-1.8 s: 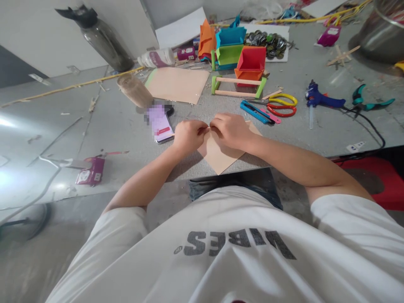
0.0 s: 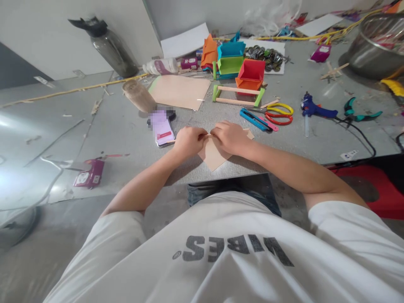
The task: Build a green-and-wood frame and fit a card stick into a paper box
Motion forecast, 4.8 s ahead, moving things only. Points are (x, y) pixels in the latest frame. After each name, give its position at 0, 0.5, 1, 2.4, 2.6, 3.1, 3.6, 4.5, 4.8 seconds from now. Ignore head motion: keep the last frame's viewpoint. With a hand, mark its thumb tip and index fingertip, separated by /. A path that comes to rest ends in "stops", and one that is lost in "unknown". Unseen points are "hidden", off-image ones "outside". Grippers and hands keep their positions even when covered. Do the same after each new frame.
tan card rolled into a stick: (215, 151) (214, 150) (213, 147) (212, 142) (212, 142) (212, 142) (210, 140) stops

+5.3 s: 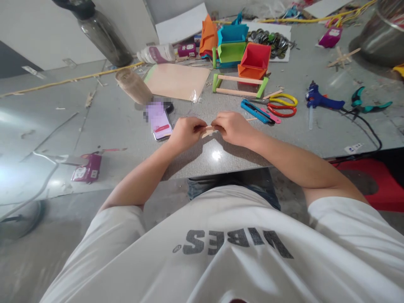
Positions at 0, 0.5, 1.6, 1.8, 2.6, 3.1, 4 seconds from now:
tan card rolled into a stick: (210, 130) (209, 128) (214, 124) (215, 123) (219, 115) (223, 113) (221, 112)
left hand: (204, 130)/(205, 131) (201, 129)/(205, 131) (205, 134)/(205, 138) (209, 134)/(207, 136) (209, 130)/(209, 132) (213, 130)/(214, 133) (212, 129)/(213, 130)
right hand: (217, 128)/(212, 132) (216, 126)/(211, 131) (220, 121)/(214, 127) (219, 118)/(213, 125) (219, 114)/(222, 114) (221, 87)/(232, 105) (218, 93)/(230, 105)

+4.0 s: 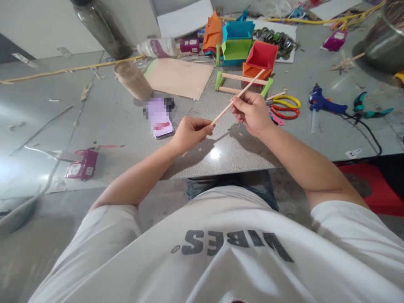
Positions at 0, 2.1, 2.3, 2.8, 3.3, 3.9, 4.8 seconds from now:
tan card rolled into a stick: (225, 111) (220, 100) (219, 99) (224, 87) (225, 95) (224, 98) (221, 105)
blue hot glue gun: (324, 102) (327, 86) (301, 91) (243, 120) (239, 124) (239, 125) (259, 113)
left hand: (214, 128)/(215, 129) (214, 124)/(210, 127) (214, 122)/(209, 125) (211, 123)/(208, 122) (213, 126)/(212, 126) stops
right hand: (222, 92)/(234, 104) (313, 110)/(313, 103) (288, 110)/(286, 105) (242, 135)/(244, 131) (235, 138)/(244, 133) (235, 138)/(245, 133) (251, 127)/(255, 115)

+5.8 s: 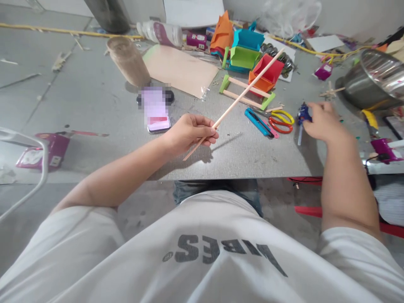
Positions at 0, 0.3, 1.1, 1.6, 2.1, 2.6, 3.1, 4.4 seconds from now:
tan card rolled into a stick: (233, 105) (234, 106) (241, 120) (242, 123) (242, 122) (234, 123) (230, 125) (231, 131)
left hand: (219, 134)/(211, 130) (220, 135)/(213, 133) (224, 145)/(217, 143) (226, 144)/(217, 143) (222, 141)/(217, 143) (220, 138)/(215, 141) (219, 137)/(216, 141) (224, 147)/(215, 145)
right hand: (302, 119)/(303, 106) (220, 129)/(219, 108) (216, 140)/(222, 125) (215, 142)/(224, 124) (218, 139)/(219, 125) (223, 126)/(220, 127) (224, 129)/(221, 128) (221, 147)/(217, 135)

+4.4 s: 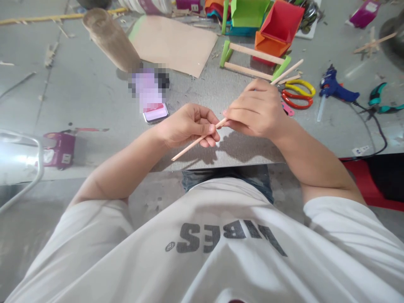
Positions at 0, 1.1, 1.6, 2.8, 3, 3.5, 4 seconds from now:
tan card rolled into a stick: (234, 113) (238, 112) (245, 75) (244, 82) (239, 93) (233, 103) (233, 104)
left hand: (225, 132)/(216, 130) (226, 139)/(219, 129) (226, 115)/(215, 117) (226, 125)/(214, 129) (225, 119)/(219, 129) (226, 125)/(209, 125) (228, 127)/(206, 128)
right hand: (223, 132)/(218, 119) (221, 131)/(225, 119) (231, 115)/(235, 112) (214, 108)/(222, 108) (214, 117)/(221, 114) stops

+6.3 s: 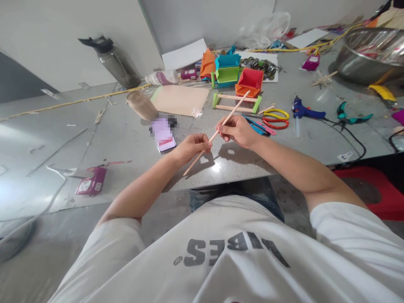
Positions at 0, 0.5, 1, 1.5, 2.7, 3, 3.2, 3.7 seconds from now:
tan card rolled into a stick: (217, 133) (244, 113) (271, 110) (271, 97) (269, 49) (298, 71) (300, 153) (303, 175)
green-and-wood frame: (237, 104) (237, 104) (238, 103) (236, 102) (225, 136) stops
red and orange paper box: (249, 83) (249, 83) (249, 83) (249, 83) (258, 72) (256, 91) (252, 150) (250, 166)
left hand: (218, 145)/(206, 148) (215, 134)/(211, 141) (219, 81)/(214, 84) (210, 110)/(206, 102) (192, 133)/(189, 128) (198, 140)/(194, 128) (233, 160)/(218, 131) (239, 170)/(236, 145)
right hand: (212, 131)/(217, 130) (241, 79)/(243, 104) (260, 92)/(263, 94) (254, 95)/(259, 99) (267, 68)/(266, 69) (268, 88)/(275, 96) (274, 149)/(268, 152) (275, 168)/(265, 166)

